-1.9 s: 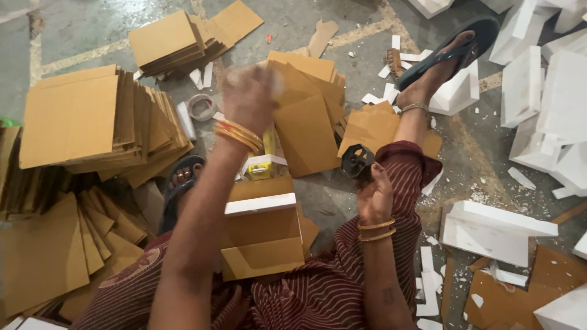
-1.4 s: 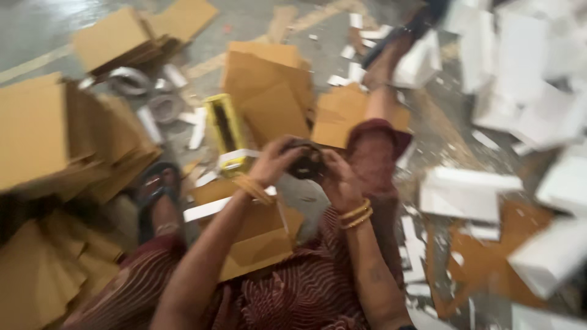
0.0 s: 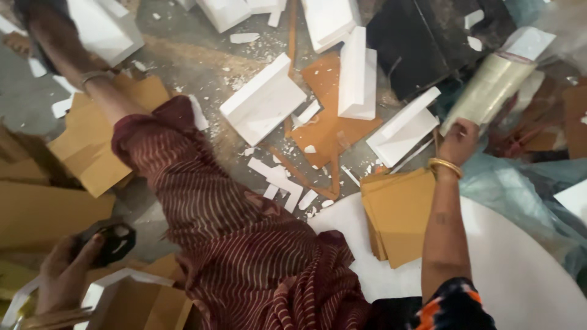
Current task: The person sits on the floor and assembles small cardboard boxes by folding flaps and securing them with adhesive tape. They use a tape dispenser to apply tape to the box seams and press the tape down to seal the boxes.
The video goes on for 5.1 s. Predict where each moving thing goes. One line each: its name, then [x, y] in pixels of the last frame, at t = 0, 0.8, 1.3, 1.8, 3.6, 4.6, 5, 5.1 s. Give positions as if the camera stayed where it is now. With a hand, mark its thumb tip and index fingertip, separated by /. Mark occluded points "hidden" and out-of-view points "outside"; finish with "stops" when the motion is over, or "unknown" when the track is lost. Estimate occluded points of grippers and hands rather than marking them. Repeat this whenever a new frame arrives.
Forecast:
black plastic dispenser hub: [110, 244] [82, 231] [71, 239] [70, 244] [126, 217] [81, 250] [79, 240] [72, 241]
roll of clear tape: hidden hidden hidden hidden [333, 67] [77, 243] [96, 230] [95, 225]
left hand: [95, 240]/[96, 234] [90, 234]/[92, 230] [90, 237]/[91, 233] [93, 239]/[95, 234] [117, 231]/[112, 212] [78, 264]/[83, 263] [92, 255]/[91, 248] [92, 255]/[83, 245]
right hand: [454, 122]/[456, 120] [518, 119]/[541, 109] [546, 113]/[547, 112] [535, 105]/[543, 94] [351, 92]/[356, 61] [120, 255]/[93, 249] [110, 259]/[97, 229] [109, 248]/[103, 218]

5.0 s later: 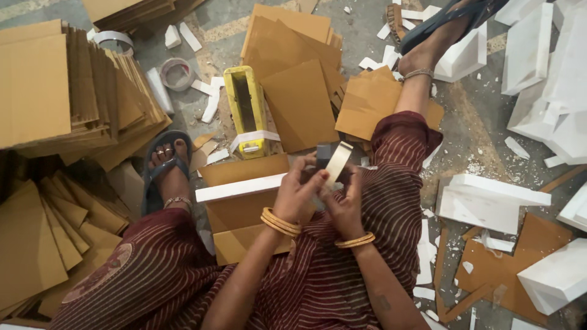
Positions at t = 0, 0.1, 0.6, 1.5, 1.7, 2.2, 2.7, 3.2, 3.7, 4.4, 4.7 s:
black plastic dispenser hub: [325, 158] [327, 156] [342, 181] [332, 173] [334, 174] [338, 171] [343, 171] [327, 170] [326, 173] stops
roll of clear tape: [338, 165] [344, 163] [341, 173] [326, 168] [325, 168] [324, 166] [322, 166] stops
left hand: [322, 175]/[318, 167] [328, 178]/[324, 163] [307, 163]/[304, 147] [321, 177]/[313, 154] [324, 181]/[315, 154] [318, 176]/[316, 155] [314, 172]/[313, 154] [308, 170]/[307, 153] [309, 173]/[308, 156] [312, 173]/[311, 159] [314, 174]/[314, 158]
right hand: [322, 187]/[338, 164] [331, 182]/[345, 162] [357, 187]/[349, 161] [318, 194]/[344, 153] [320, 193]/[346, 154] [327, 191]/[348, 153] [326, 185]/[363, 159] [326, 186]/[333, 163] [319, 194]/[335, 157] [315, 193]/[339, 164] [311, 195]/[337, 162]

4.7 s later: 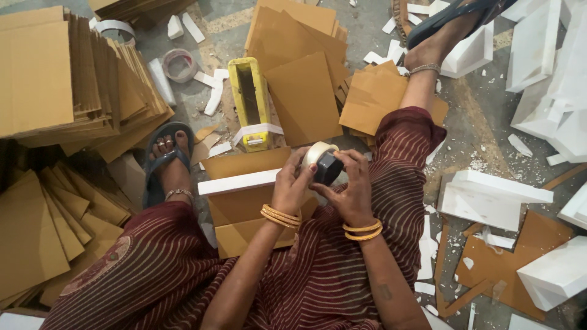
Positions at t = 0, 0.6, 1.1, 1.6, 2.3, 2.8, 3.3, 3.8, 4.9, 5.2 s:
left hand: [314, 166]/[314, 150] [323, 167]/[311, 145] [323, 173]/[318, 147] [324, 170]/[319, 150] [318, 153]/[318, 144] [330, 164]/[322, 145] [314, 167]/[316, 148] [313, 165]/[314, 150] [312, 175]/[308, 148] [309, 167]/[310, 151]
right hand: [311, 186]/[337, 154] [323, 176]/[339, 147] [347, 159]/[336, 148] [348, 159]/[344, 146] [322, 185]/[343, 146] [328, 180]/[344, 145] [347, 160]/[340, 149] [347, 160]/[342, 148] [332, 172]/[338, 145] [339, 163]/[337, 148]

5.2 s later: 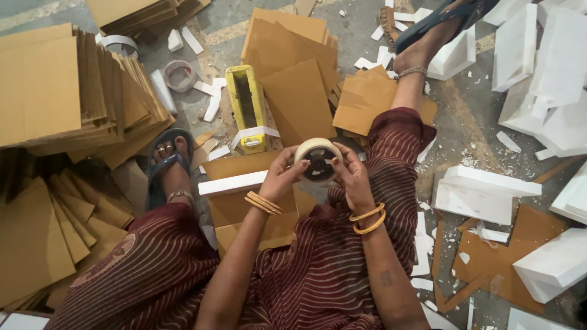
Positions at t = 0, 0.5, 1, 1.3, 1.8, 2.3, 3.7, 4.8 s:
black plastic dispenser hub: [318, 164] [320, 163] [301, 153] [299, 154] [308, 140] [340, 159] [272, 138] [234, 88]
roll of clear tape: [318, 159] [320, 159] [308, 153] [306, 155] [314, 142] [346, 160] [275, 139] [237, 85]
left hand: [305, 165]/[306, 150] [304, 160]/[304, 148] [286, 157]/[300, 152] [286, 159]/[304, 155] [305, 164]/[320, 168] [335, 186]/[318, 174] [284, 155]/[269, 155] [246, 98]/[234, 98]
right hand: [335, 160]/[332, 146] [339, 157]/[336, 143] [334, 163]/[328, 143] [317, 171]/[319, 150] [338, 168]/[336, 165] [375, 161]/[369, 163] [284, 127]/[287, 126] [247, 80]/[248, 81]

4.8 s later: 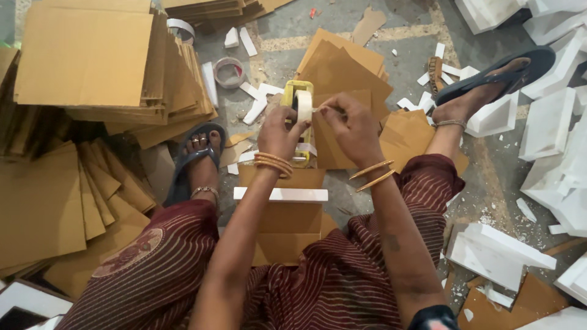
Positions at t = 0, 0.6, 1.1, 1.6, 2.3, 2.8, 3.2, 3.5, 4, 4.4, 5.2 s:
strip of clear tape: hidden hidden [302, 165] [300, 175] [298, 185] [299, 179] [297, 189] [353, 167] hidden hidden hidden
left hand: [308, 120]/[294, 117] [295, 141]/[286, 116] [283, 138]/[282, 129] [293, 157]/[282, 159] [299, 165]/[293, 172] [293, 165]/[287, 165] [295, 171]/[287, 170] [318, 183]/[310, 172] [273, 178]/[259, 159] [275, 181]/[265, 168] [277, 198]/[271, 181]
right hand: [326, 108]/[325, 109] [308, 159]/[310, 159] [306, 176]/[308, 177] [303, 194]/[306, 195] [302, 208]/[304, 205] [298, 201]/[302, 199] [308, 211]/[305, 203] [369, 192]/[366, 182] [366, 189]/[372, 183] [310, 215]/[326, 187] [315, 220]/[322, 203]

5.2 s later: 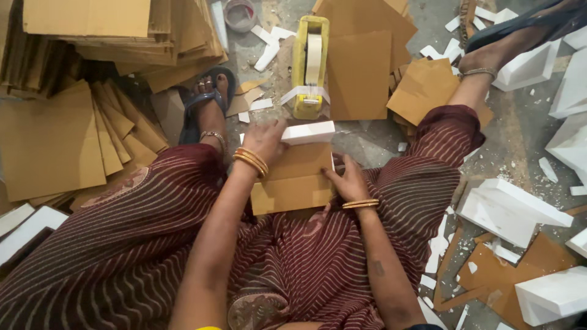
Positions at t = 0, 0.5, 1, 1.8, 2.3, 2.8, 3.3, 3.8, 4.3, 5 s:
white L-shaped foam piece: [293, 134] [291, 137] [293, 137] [299, 129] [302, 119] stops
folded brown cardboard sheet: [292, 176] [286, 183] [284, 180] [303, 166] [299, 162] stops
left hand: [288, 145]/[282, 128] [287, 142]/[283, 121] [287, 142]/[284, 119] [292, 151]/[290, 130] [289, 143]/[290, 122] [288, 146]/[264, 123] [286, 141]/[271, 127] [285, 144]/[272, 127] [283, 140]/[270, 123] [282, 140]/[268, 122]
right hand: [326, 170]/[335, 153] [325, 209]/[332, 160] [311, 171]/[324, 150] [332, 144]/[344, 134] [311, 146]/[335, 120] [310, 148]/[355, 118] [324, 142]/[344, 126] [319, 144]/[341, 130] [327, 143]/[343, 126] [330, 140]/[343, 126]

